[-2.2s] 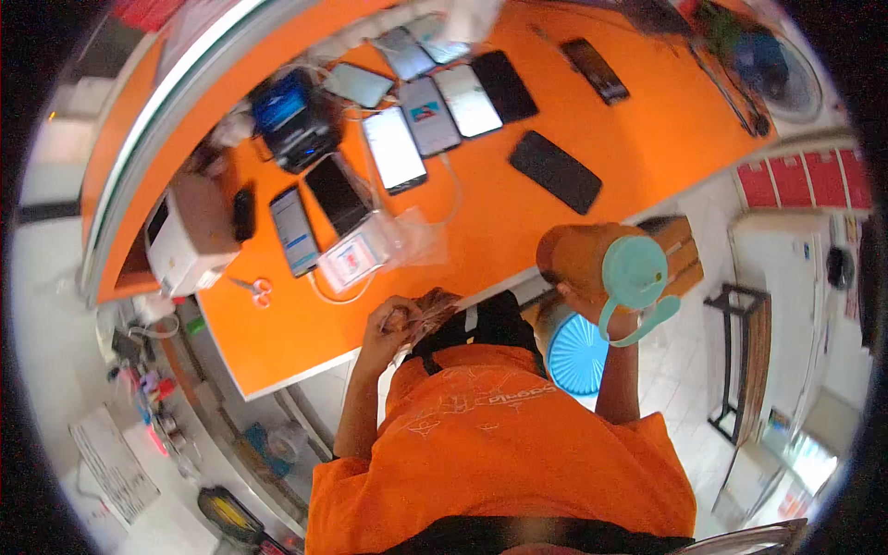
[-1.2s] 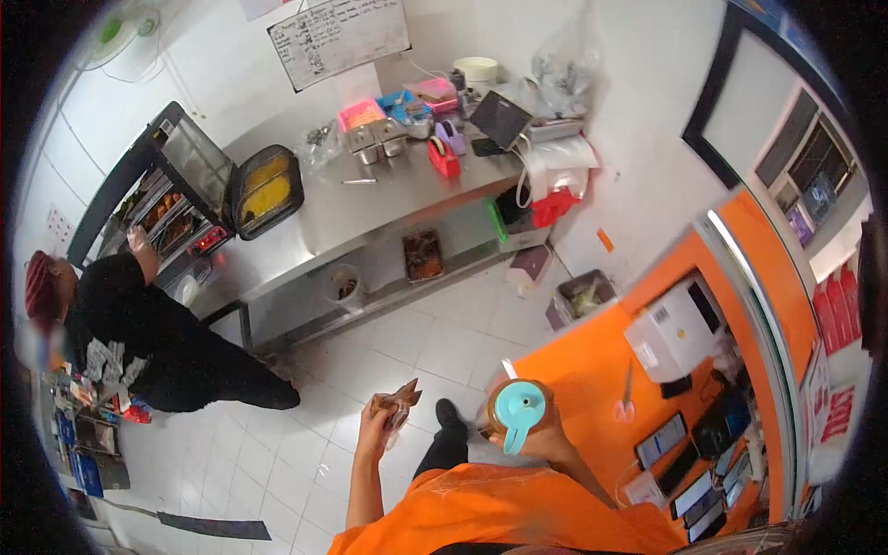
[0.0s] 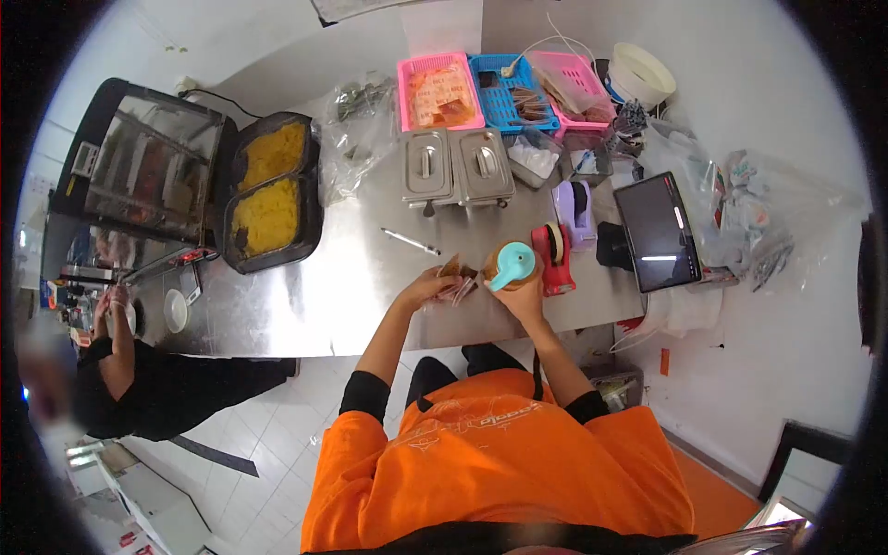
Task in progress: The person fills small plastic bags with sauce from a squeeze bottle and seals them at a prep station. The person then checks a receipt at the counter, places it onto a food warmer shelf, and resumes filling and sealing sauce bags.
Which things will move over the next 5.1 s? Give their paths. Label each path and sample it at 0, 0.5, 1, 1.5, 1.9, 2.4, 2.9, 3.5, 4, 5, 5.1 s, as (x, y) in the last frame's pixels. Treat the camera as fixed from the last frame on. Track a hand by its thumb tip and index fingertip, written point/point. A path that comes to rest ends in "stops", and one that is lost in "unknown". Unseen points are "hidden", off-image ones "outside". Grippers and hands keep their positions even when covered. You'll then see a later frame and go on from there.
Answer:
sauce squeeze bottle with teal cap: (512, 268) (509, 260) (509, 260) (509, 260) (509, 260) (509, 260) (509, 260) (493, 256) (531, 263) (523, 285) (515, 283)
bunch of filled sauce bags: (455, 282) (437, 257) stops
small clear zip bag: hidden (462, 277) (453, 282) (459, 315) (498, 296) (485, 307) (493, 321) (419, 280) (447, 290) (454, 285) (449, 276)
left hand: (458, 277)/(461, 273) (387, 250)/(397, 245) (441, 297)/(443, 293) (462, 321)/(461, 323) (455, 304)/(448, 301) (477, 320)/(469, 318) (494, 342)/(492, 312) (435, 296)/(422, 263) (457, 314)/(445, 271) (468, 310)/(462, 264) (466, 302)/(462, 258)
right hand: (491, 285)/(516, 254) (558, 287)/(565, 277) (455, 298)/(459, 288) (467, 315)/(466, 318) (495, 312)/(502, 311) (493, 322)/(504, 321) (491, 323)/(515, 296) (493, 275)/(511, 230) (549, 271)/(497, 248) (538, 305)/(520, 256) (522, 307)/(530, 254)

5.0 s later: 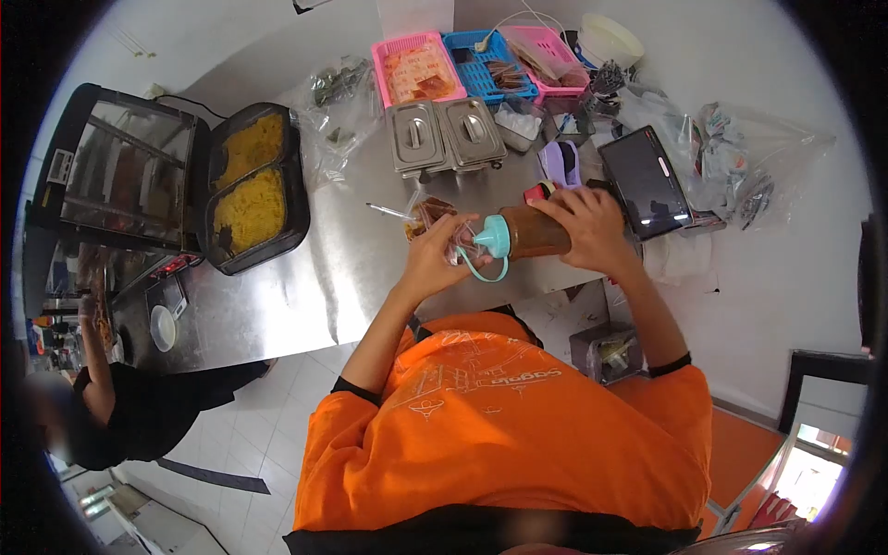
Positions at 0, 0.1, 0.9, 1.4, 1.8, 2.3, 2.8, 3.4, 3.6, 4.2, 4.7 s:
sauce squeeze bottle with teal cap: (538, 230) (527, 232) (523, 218) (523, 218) (523, 218) (523, 218) (523, 218) (523, 218) (523, 218) (520, 216) (572, 201)
small clear zip bag: (462, 246) (457, 237) (446, 220) (436, 249) (448, 213) (462, 214) (462, 214) (462, 214) (462, 214) hidden hidden
small clear zip bag: hidden hidden hidden hidden hidden (432, 283) (447, 274) (476, 277) (486, 282) (452, 234) (482, 243)
left hand: (487, 262)/(475, 216) (485, 253)/(475, 210) (453, 219)/(468, 208) (439, 247)/(440, 237) (373, 241)/(374, 232) (426, 281)/(418, 279) (448, 280)/(446, 288) (475, 302)/(467, 285) (484, 296)/(481, 266) (469, 246)/(456, 215) (502, 259)/(492, 219)
right hand: (553, 251)/(534, 200) (535, 257)/(540, 201) (513, 231)/(525, 206) (456, 240)/(456, 232) (463, 218)/(467, 206) (439, 265)/(444, 255) (449, 278)/(450, 279) (480, 278)/(486, 258) (486, 282)/(503, 256) (530, 226)/(519, 186) (585, 208)/(544, 185)

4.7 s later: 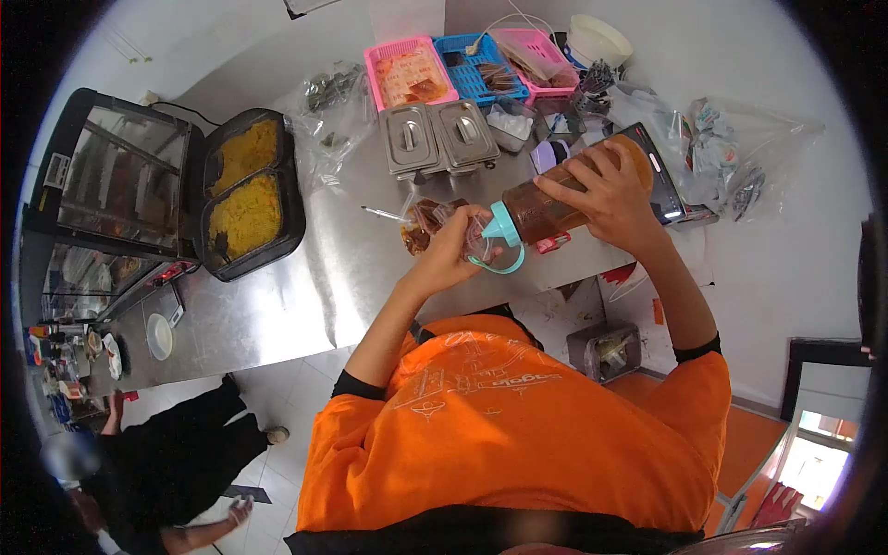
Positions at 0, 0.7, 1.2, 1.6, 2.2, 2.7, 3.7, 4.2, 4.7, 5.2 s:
sauce squeeze bottle with teal cap: (566, 196) (572, 200) (529, 225) (507, 216) stops
small clear zip bag: (479, 240) (481, 238) (447, 223) (427, 207) (456, 244) (480, 224) hidden hidden hidden hidden
pack of empty zip bags: hidden hidden hidden hidden hidden hidden (597, 134) (611, 199) (532, 246) (526, 254)
left hand: (498, 255)/(488, 215) (495, 253)/(490, 213) (448, 225)/(465, 175) (430, 202)/(438, 186) (468, 251)/(467, 239) (455, 230)/(447, 231) (452, 248)/(444, 247) (634, 182)/(610, 158) (538, 255)/(522, 243) (615, 204)/(592, 166)
right hand: (579, 202)/(538, 180) (582, 212)/(547, 183) (509, 251)/(546, 204) (538, 229)/(558, 200) (487, 240)/(489, 234) (514, 219)/(517, 210) (604, 127)/(604, 126) (643, 151)/(638, 152) (583, 175)/(580, 170) (613, 176)/(611, 172)

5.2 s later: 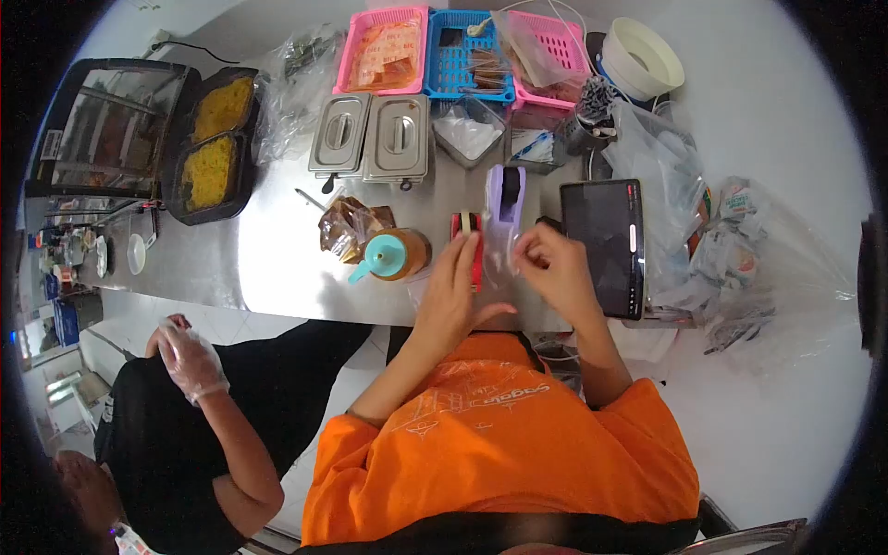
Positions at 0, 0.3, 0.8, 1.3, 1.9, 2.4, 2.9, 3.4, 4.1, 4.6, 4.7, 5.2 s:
sauce squeeze bottle with teal cap: (397, 254) (397, 254) (397, 254) (393, 253) (418, 316) (541, 376) (584, 369) (556, 349) (487, 352) (505, 337) (492, 352) (497, 393)
clear zip bag: (499, 257) (438, 310) (364, 322) (361, 345) (374, 414) (440, 432) (462, 408) (432, 398) (387, 377) (374, 370) (370, 383) (370, 397)
left hand: (500, 296)/(476, 242) (460, 317)/(442, 269) (384, 339)/(357, 300) (364, 343)/(360, 314) (354, 418)/(373, 373) (435, 435)/(460, 401) (462, 376)/(495, 394) (433, 355)/(481, 389) (400, 341)/(433, 375) (367, 334)/(423, 358) (364, 356)/(420, 371) (385, 383)/(417, 391)
right hand: (519, 257)/(519, 250) (452, 304)/(452, 296) (362, 344)/(368, 332) (379, 295)/(403, 242) (420, 351)/(405, 320) (543, 410)/(509, 381) (571, 395)/(518, 393) (556, 371)/(493, 371) (492, 385)/(489, 336) (495, 362)/(520, 322) (492, 377)/(501, 337) (499, 403)/(459, 373)

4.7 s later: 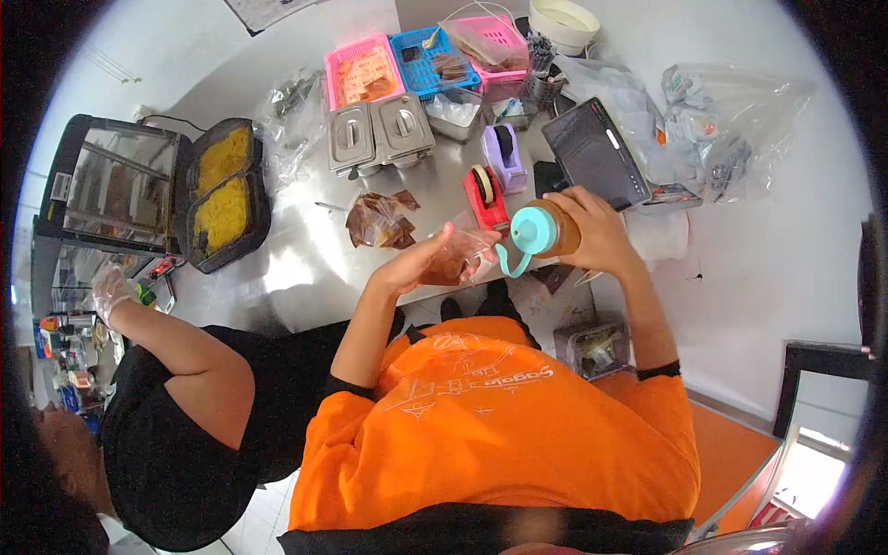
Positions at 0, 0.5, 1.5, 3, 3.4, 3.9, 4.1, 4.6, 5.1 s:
sauce squeeze bottle with teal cap: (548, 228) (573, 213) (547, 208) stops
pack of empty zip bags: (463, 240) (463, 240) (463, 240) (460, 258) (430, 258) (443, 258) (456, 260) (458, 237) (435, 208)
clear zip bag: (459, 255) (463, 271) (444, 203) (384, 190) (384, 190) (384, 190) (384, 190) hidden hidden
left hand: (450, 218)/(498, 242) (476, 239)/(501, 270) (436, 193)/(452, 196) (434, 251)/(417, 240) (446, 262)/(435, 226) (444, 268)/(435, 226) (450, 273)/(451, 228) (447, 260)/(432, 213) (436, 195)/(464, 211)
right hand: (558, 250)/(550, 196) (577, 228)/(536, 194) (550, 223)/(589, 202) (475, 260)/(481, 254) (457, 258)/(456, 247) (448, 259)/(443, 248) (448, 265)/(446, 259) (484, 224)/(486, 221) (451, 238)/(451, 225)

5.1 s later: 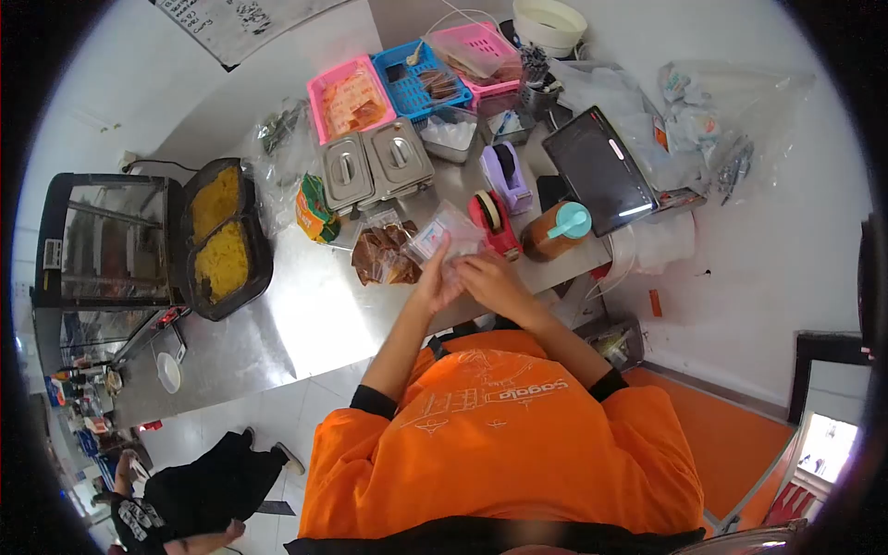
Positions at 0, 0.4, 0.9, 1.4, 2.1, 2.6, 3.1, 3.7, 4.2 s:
sauce squeeze bottle with teal cap: (556, 230) (556, 230) (556, 230) (556, 230) (556, 230) (556, 230) (581, 260) (676, 245) (679, 247)
clear zip bag: hidden (477, 284) (502, 292) (578, 302) (614, 298) (566, 315) (536, 325) (617, 318) (612, 318)
left hand: (444, 234)/(474, 244) (457, 261)/(464, 246) (470, 270)/(476, 261) (589, 311)/(581, 311) (610, 327)/(603, 315) (590, 316)/(570, 285) (561, 319)/(531, 283) (631, 321)/(629, 273) (627, 321)/(626, 277)
right hand: (466, 278)/(465, 265) (473, 261)/(476, 251) (538, 276)/(544, 282) (609, 304)/(616, 293) (619, 293)/(633, 279) (584, 275)/(615, 231) (594, 272)/(589, 231) (689, 257)/(667, 253) (695, 258)/(670, 252)

